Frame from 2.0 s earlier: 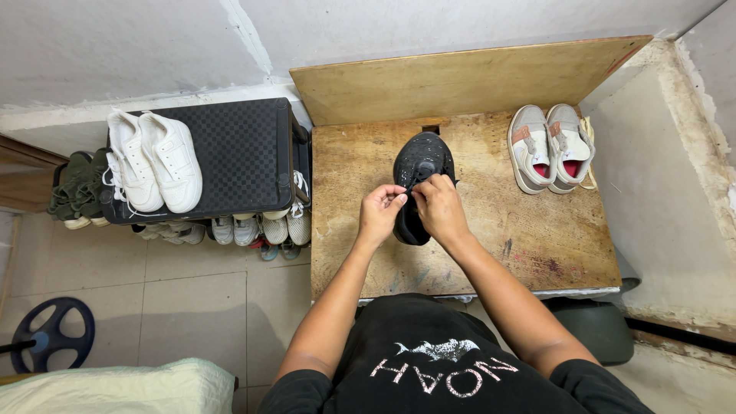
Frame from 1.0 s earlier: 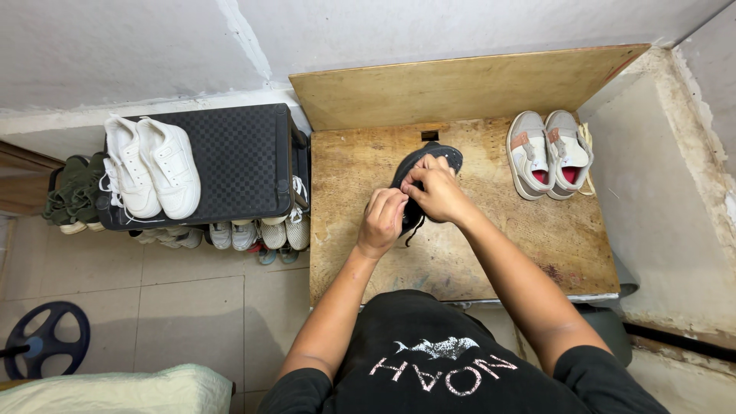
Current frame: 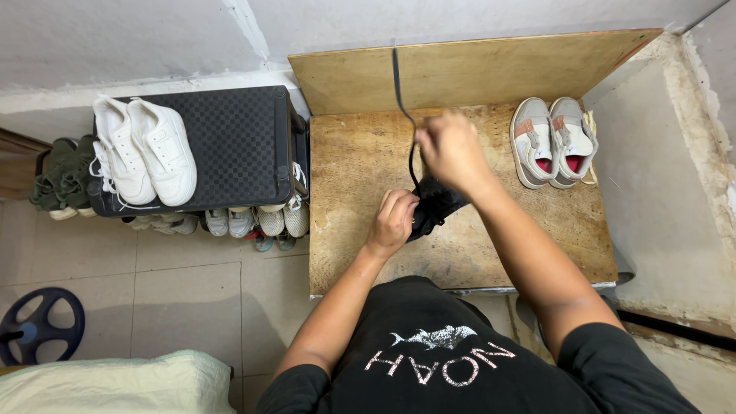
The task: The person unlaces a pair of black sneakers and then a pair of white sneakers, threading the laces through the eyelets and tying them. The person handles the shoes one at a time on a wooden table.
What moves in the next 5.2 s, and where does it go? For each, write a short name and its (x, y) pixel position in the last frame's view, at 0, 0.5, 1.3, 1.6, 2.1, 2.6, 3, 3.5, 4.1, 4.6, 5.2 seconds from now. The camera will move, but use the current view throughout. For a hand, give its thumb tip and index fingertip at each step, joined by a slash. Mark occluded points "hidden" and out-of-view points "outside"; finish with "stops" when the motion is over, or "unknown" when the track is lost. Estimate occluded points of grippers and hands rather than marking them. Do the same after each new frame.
black sneaker: (435, 202) (433, 194) (409, 171) (413, 192) (420, 224) (418, 223) (420, 221) stops
left hand: (414, 205)/(416, 199) (408, 203)/(410, 199) (397, 189)/(395, 185) (399, 206)/(397, 198) (412, 195)/(411, 206) (398, 201)/(403, 197) (387, 259)/(394, 254) (421, 204)/(420, 201) (423, 217)/(422, 214) (432, 222)/(428, 219) (435, 225)/(433, 221)
right hand: (419, 141)/(421, 138) (393, 151)/(398, 153) (439, 184)/(443, 182) (436, 197)/(439, 193) (430, 224)/(432, 220) (433, 218)/(431, 221) (438, 219)/(434, 219) (435, 221)/(430, 220) (436, 223)/(432, 223) stops

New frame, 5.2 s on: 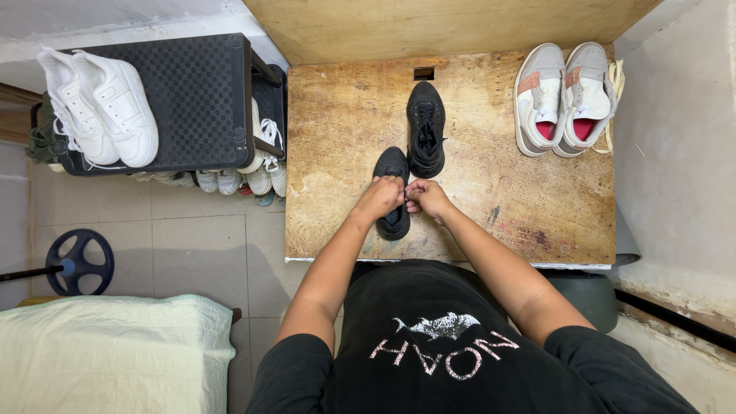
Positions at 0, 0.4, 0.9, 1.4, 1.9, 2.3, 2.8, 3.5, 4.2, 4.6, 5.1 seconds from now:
black sneaker: (392, 193) (388, 192) (383, 192) (380, 193) (378, 192) (375, 189) (373, 188) (372, 182) (381, 184) (373, 190) (373, 190)
left hand: (401, 195)/(399, 190) (379, 194)/(376, 182) (376, 197)/(361, 178) (373, 195)/(365, 193) (366, 192)/(363, 189) (365, 189)/(364, 188) (366, 188)/(367, 188) (335, 193)/(337, 194) (327, 205)/(332, 207) (354, 173)/(354, 177) (384, 155)/(392, 157)
right hand: (409, 191)/(406, 193) (446, 208)/(451, 205) (418, 203)/(418, 201) (403, 188)/(405, 187) (375, 153)/(381, 169) (356, 165)/(357, 159) (368, 190)/(371, 188) (379, 189)/(395, 166) (395, 185)/(412, 174) (393, 176)/(393, 172) (392, 157)/(387, 148)

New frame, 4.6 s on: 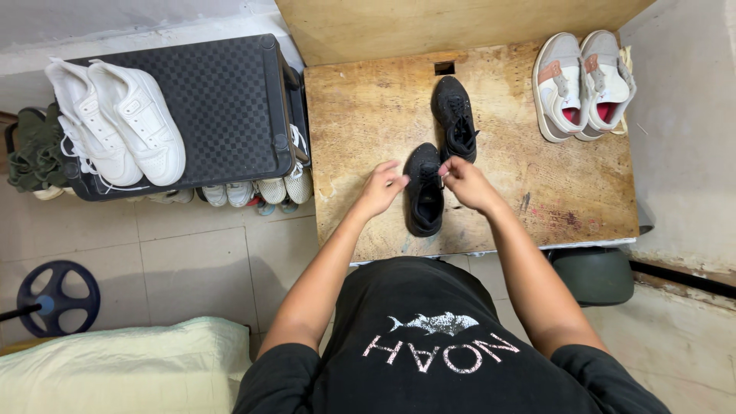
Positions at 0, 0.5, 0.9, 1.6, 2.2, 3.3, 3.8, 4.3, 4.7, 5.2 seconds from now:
black sneaker: (424, 190) (424, 190) (424, 205) (416, 195) (417, 201) (419, 199) (412, 175) (399, 186) (415, 207) (438, 214)
black sneaker: (455, 121) (455, 121) (455, 121) (455, 121) (455, 121) (455, 139) (448, 167) (431, 172) (413, 173) (429, 174)
left hand: (408, 178)/(404, 182) (452, 158)/(456, 160) (448, 138)/(452, 136) (403, 184)/(400, 181) (418, 195)/(418, 196) (417, 195)/(415, 187) (434, 213)/(419, 207) (426, 217)/(423, 210) (440, 222)/(450, 195) (451, 181)/(442, 153)
right hand: (445, 179)/(443, 174) (478, 160)/(472, 152) (426, 198)/(415, 177) (430, 190)/(429, 184) (429, 202)/(423, 200) (456, 176)/(461, 153) (453, 208)/(452, 196) (450, 208)/(441, 202) (457, 180)/(446, 176) (446, 220)/(446, 225)

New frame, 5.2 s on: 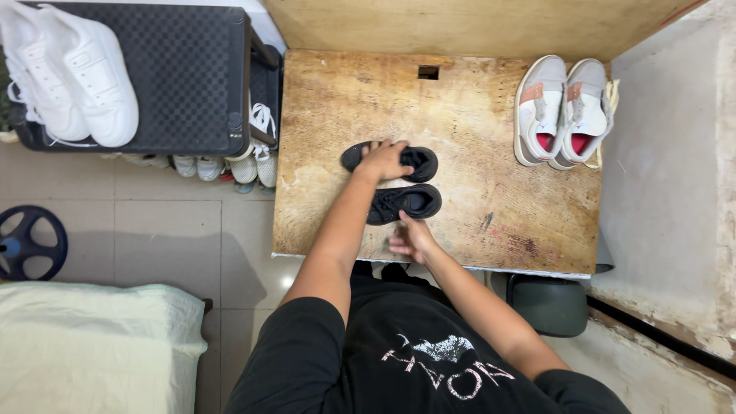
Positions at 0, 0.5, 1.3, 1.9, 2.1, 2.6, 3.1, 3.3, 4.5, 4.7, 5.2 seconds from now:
black sneaker: (396, 205) (411, 183) (233, 78) (183, 50) (183, 53) (174, 55) (175, 54) (174, 55) (186, 57) stops
black sneaker: (390, 161) (375, 185) (183, 91) (126, 50) (115, 49) (124, 50) (119, 50) (121, 52) (136, 56) stops
white sneaker: (44, 76) (44, 76) (44, 76) (44, 76) (44, 76) (44, 76) (44, 76) (44, 76) (22, 67) (25, 67) outside
white sneaker: (97, 78) (97, 78) (97, 78) (97, 78) (97, 78) (97, 78) (97, 78) (97, 78) (88, 74) (90, 74) (16, 55)
white shoelace: (20, 92) (20, 92) (20, 92) (20, 92) (20, 92) (20, 92) (20, 92) (20, 92) outside outside outside
white shoelace: (28, 106) (28, 106) (28, 106) (28, 106) (28, 106) (28, 106) (28, 106) (28, 106) outside outside outside
left hand: (411, 172)/(407, 142) (373, 197)/(362, 180) (159, 110)/(139, 89) (133, 83)/(78, 41) (121, 80)/(56, 40) (112, 69)/(78, 50) (110, 68)/(74, 47) (108, 67)/(71, 45) (4, 84)/(7, 82) (5, 82)/(6, 79) outside
right hand: (401, 212)/(402, 217) (420, 191)/(430, 173) (243, 106)/(240, 68) (175, 67)/(187, 36) (179, 72)/(184, 36) (174, 91)/(183, 51) (182, 94)/(189, 51) (180, 95)/(188, 52) (0, 67)/outside (5, 66)/outside outside

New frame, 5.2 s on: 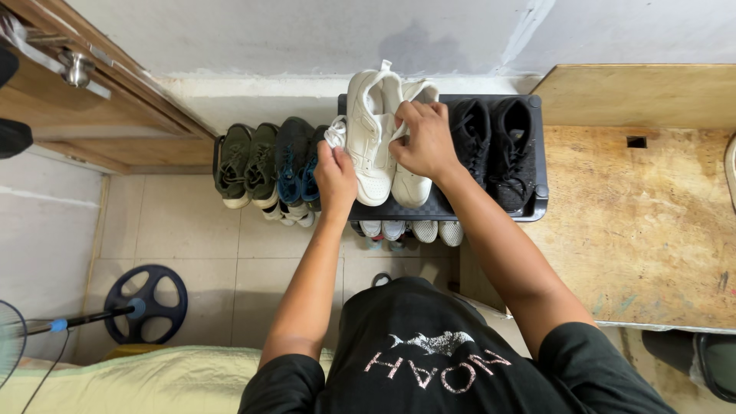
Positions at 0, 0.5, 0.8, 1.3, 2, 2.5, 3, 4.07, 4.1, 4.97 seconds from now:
white sneaker: (371, 136) (561, 166) (697, 239) (674, 252) (639, 239) (643, 234) (694, 219) (727, 196) stops
white sneaker: (415, 146) (601, 195) (729, 271) (696, 269) (656, 253) (646, 262) (631, 223) (630, 216) stops
white shoelace: (337, 133) (505, 135) (653, 202) (657, 220) (596, 232) (603, 236) (617, 212) (646, 222) (646, 221) outside
white shoelace: (337, 138) (510, 142) (662, 211) (671, 228) (605, 235) (617, 239) (632, 214) (662, 212) (662, 213) (701, 218)
left hand: (340, 148)/(340, 151) (499, 152)/(504, 154) (651, 211)/(652, 217) (663, 225)/(662, 227) (605, 241)/(596, 239) (617, 245)/(609, 243) (629, 218)/(618, 215) (666, 203)/(662, 206) (665, 203)/(662, 206) (671, 207)/(671, 205)
right hand: (400, 141)/(403, 123) (597, 190)/(618, 175) (732, 255)/outside (702, 256)/(701, 244) (681, 231)/(656, 226) (676, 234)/(680, 233) (677, 239)/(681, 250) (660, 220)/(654, 222) (656, 221)/(651, 223) outside

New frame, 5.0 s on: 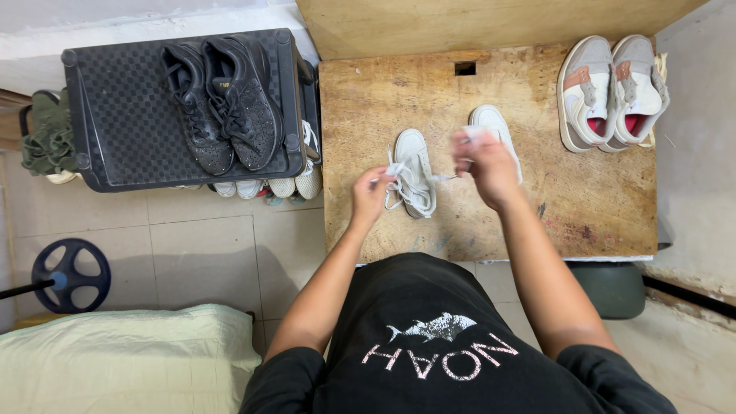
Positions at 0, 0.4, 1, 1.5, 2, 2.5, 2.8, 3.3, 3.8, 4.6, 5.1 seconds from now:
white sneaker: (414, 173) (414, 173) (414, 173) (414, 173) (408, 178) (400, 187) (406, 189) (428, 178) (420, 191) stops
white shoelace: (458, 155) (459, 115) (535, 89) (488, 128) (484, 136) stops
white shoelace: (403, 184) (423, 180) (447, 169) (447, 169) (401, 185) (387, 199) (400, 205) (417, 190) (402, 189) (398, 181) (398, 180)
left hand: (388, 172)/(393, 169) (435, 153)/(435, 131) (538, 74)/(533, 72) (463, 133)/(468, 124) (393, 195)/(392, 178) (386, 181)/(392, 172) (408, 168)/(409, 164) (400, 165)/(399, 161) (423, 175)/(421, 177) (430, 178)/(429, 178) (430, 179)/(427, 180)
right hand: (468, 152)/(457, 142) (467, 135)/(461, 143) (522, 119)/(526, 120) (499, 148)/(496, 135) (422, 199)/(412, 176) (411, 210)/(404, 184) (427, 198)/(421, 182) (437, 190)/(450, 172) (434, 192)/(436, 172) (438, 177)/(434, 172) (435, 182)/(432, 175)

